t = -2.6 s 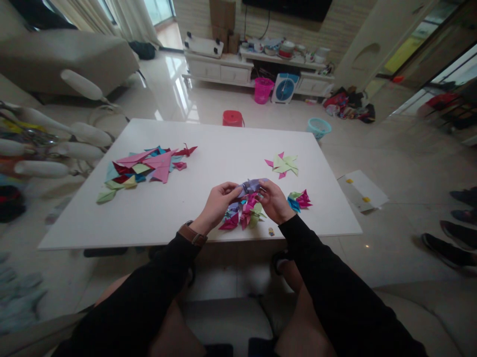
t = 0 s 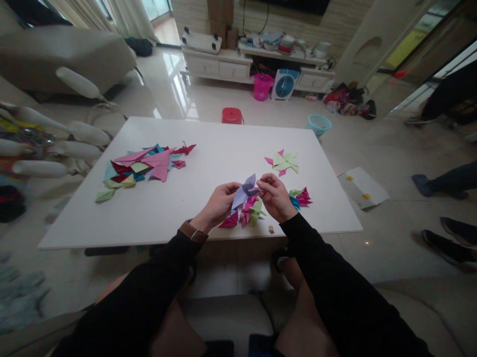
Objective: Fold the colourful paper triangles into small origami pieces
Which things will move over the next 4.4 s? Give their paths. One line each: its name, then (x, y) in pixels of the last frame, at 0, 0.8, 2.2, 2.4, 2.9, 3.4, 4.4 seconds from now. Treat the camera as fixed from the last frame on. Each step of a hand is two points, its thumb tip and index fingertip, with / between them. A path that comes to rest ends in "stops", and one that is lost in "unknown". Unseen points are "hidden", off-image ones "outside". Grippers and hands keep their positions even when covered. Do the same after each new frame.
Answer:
lavender paper crane: (244, 191) (245, 182) (256, 181) (271, 180) (273, 201) (268, 205) (265, 202)
left hand: (250, 195)/(247, 191) (246, 187)/(242, 185) (247, 189)/(243, 182) (239, 186)/(234, 180) (241, 187)/(235, 182) (239, 188)/(233, 183) (235, 188)/(230, 183)
right hand: (257, 182)/(262, 181) (252, 194)/(261, 184) (263, 178)/(264, 181) (277, 181)/(277, 182) (279, 201)/(276, 202) (274, 203)/(271, 202) (273, 202)/(269, 203)

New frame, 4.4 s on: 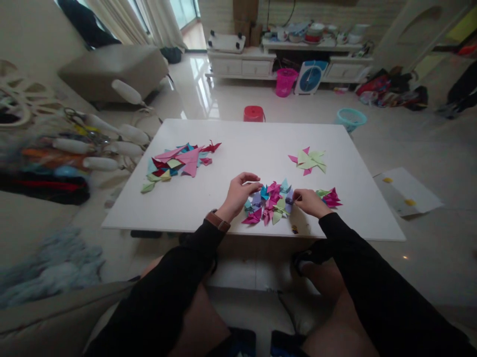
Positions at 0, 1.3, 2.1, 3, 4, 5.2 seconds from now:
red paper crane: (212, 148) (218, 143) (288, 186) (282, 182) (258, 176) (257, 184)
left hand: (262, 185)/(257, 180) (219, 147)/(215, 145) (271, 198)/(286, 186) (255, 183)/(263, 178) (237, 173)/(243, 170) unknown
right hand: (298, 201)/(293, 202) (307, 191)/(305, 189) (305, 188)/(299, 179) (289, 183)/(287, 183) (263, 177)/(261, 179) (278, 191)/(275, 185)

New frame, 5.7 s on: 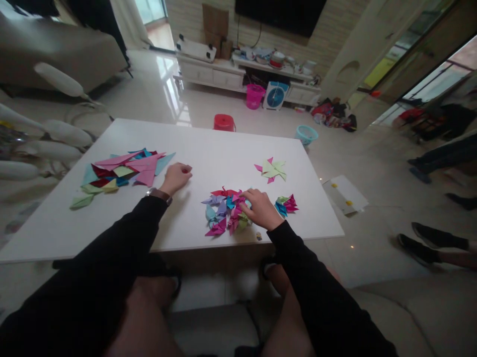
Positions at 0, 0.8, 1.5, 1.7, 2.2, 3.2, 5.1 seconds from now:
small pink origami piece: (186, 170) (237, 195) (236, 193) (234, 195) (236, 196) (237, 197) hidden
left hand: (194, 175)/(193, 175) (233, 194)/(232, 190) (235, 197)/(235, 188) (236, 197)/(235, 190) (238, 203)/(237, 192) (237, 201)/(239, 195) (140, 189)/(137, 186)
right hand: (241, 204)/(239, 199) (245, 191)/(243, 193) (244, 193)/(248, 191) (242, 193)/(245, 194) (238, 199)/(238, 197) (239, 200)/(237, 201) (258, 202)/(260, 202)

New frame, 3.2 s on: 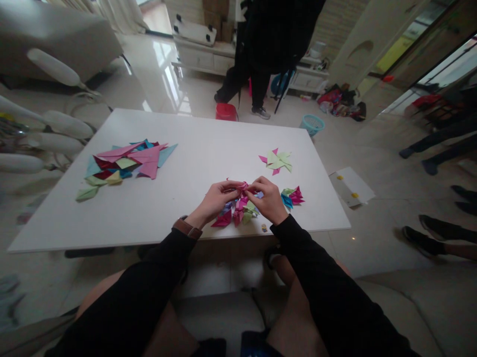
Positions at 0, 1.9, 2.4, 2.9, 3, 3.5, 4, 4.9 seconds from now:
small yellow origami piece: (115, 178) hidden hidden (162, 173) (197, 174) (231, 180) (246, 193) (316, 194)
left hand: (244, 192)/(245, 186) (143, 180)/(141, 178) (136, 185)/(128, 182) (167, 174)/(163, 168) (192, 178)/(189, 170) (228, 182)/(228, 178) (243, 194)/(243, 191) (242, 193)/(239, 188)
right hand: (245, 191)/(244, 193) (264, 193)/(266, 194) (263, 193)/(265, 194) (267, 194)/(268, 196) (267, 193)/(268, 193) (265, 188)/(264, 182) (249, 193)/(247, 193) (316, 194)/(317, 195)

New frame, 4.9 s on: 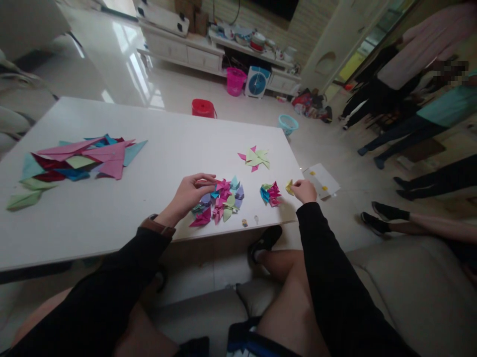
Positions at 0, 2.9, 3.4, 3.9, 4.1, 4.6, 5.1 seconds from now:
small yellow origami piece: (290, 187) (281, 198) stops
pink paper triangle: (111, 159) (139, 146) (220, 182) (220, 181) (221, 180) (223, 190) (215, 183)
left hand: (220, 189)/(216, 184) (144, 152)/(137, 152) (217, 183)/(211, 179) (215, 183)/(214, 179) (214, 182)/(214, 179) (222, 186)/(221, 191) (214, 178)/(214, 183)
right hand: (291, 187)/(291, 189) (243, 188)/(238, 175) (234, 179)/(233, 180) (231, 181)/(228, 176) (231, 183)/(229, 177) (228, 182)/(228, 183) (219, 183)/(222, 185)

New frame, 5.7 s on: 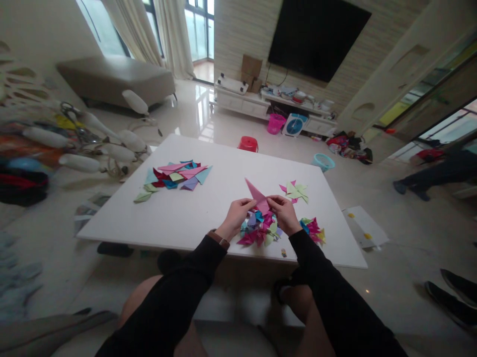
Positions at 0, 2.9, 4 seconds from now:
pink paper triangle: (259, 197) (254, 178) (254, 178)
lavender paper triangle: (190, 183) hidden (276, 209)
right hand: (266, 200)/(267, 199) (283, 221)/(280, 221) (282, 206)/(279, 205)

